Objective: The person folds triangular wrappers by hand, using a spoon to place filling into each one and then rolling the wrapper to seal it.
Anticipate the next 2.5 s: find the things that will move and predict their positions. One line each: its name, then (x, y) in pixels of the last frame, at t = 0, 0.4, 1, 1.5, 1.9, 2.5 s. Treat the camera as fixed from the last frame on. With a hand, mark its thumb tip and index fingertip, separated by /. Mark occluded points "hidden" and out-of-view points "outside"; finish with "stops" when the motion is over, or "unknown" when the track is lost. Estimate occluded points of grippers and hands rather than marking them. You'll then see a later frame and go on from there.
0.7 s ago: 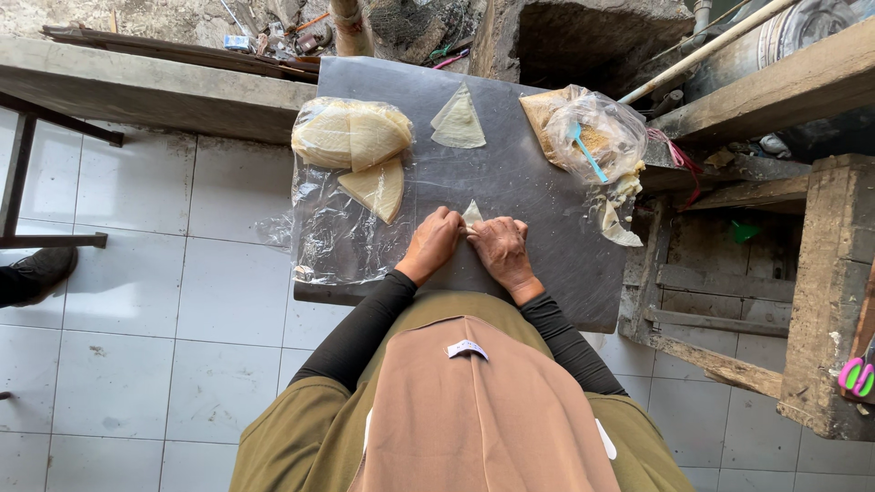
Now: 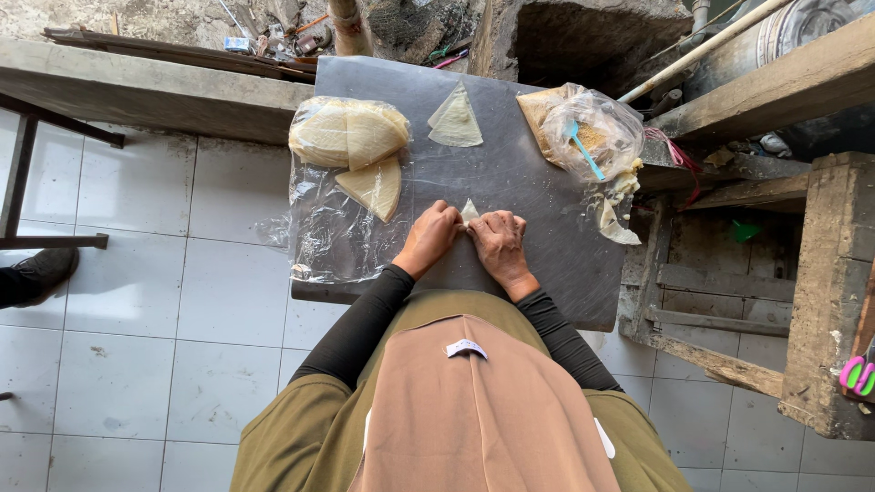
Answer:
small filled pastry wrapper: (468, 217) (467, 217) (468, 213) (460, 199) (462, 195) (528, 264)
left hand: (460, 225)/(456, 223) (464, 222)/(454, 221) (461, 218)/(457, 214) (448, 206)/(447, 199) (448, 207)/(447, 200) (446, 199)/(443, 191)
right hand: (468, 229)/(471, 227) (467, 230)/(470, 218) (474, 227)/(471, 215) (458, 209)/(470, 177) (465, 206)/(468, 183) (534, 270)/(533, 263)

